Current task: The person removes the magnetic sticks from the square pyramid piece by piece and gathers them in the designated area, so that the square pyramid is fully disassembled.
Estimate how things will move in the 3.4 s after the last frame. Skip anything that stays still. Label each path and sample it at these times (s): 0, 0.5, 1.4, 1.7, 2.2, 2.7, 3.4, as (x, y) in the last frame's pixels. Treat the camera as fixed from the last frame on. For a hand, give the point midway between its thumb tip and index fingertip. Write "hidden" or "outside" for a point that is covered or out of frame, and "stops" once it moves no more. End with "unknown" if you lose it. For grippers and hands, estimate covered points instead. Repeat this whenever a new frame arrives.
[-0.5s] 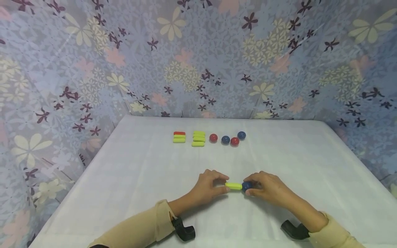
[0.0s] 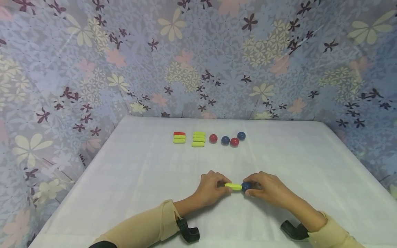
yellow magnetic stick: (233, 187) (192, 160) (178, 145) stops
blue magnetic ball: (246, 187) (246, 187) (246, 187) (246, 187) (244, 185) (246, 147) (246, 143)
left hand: (236, 186) (196, 160) (185, 145) (207, 181) (214, 206) stops
right hand: (249, 187) (249, 186) (249, 186) (249, 186) (247, 183) (249, 147) (252, 140)

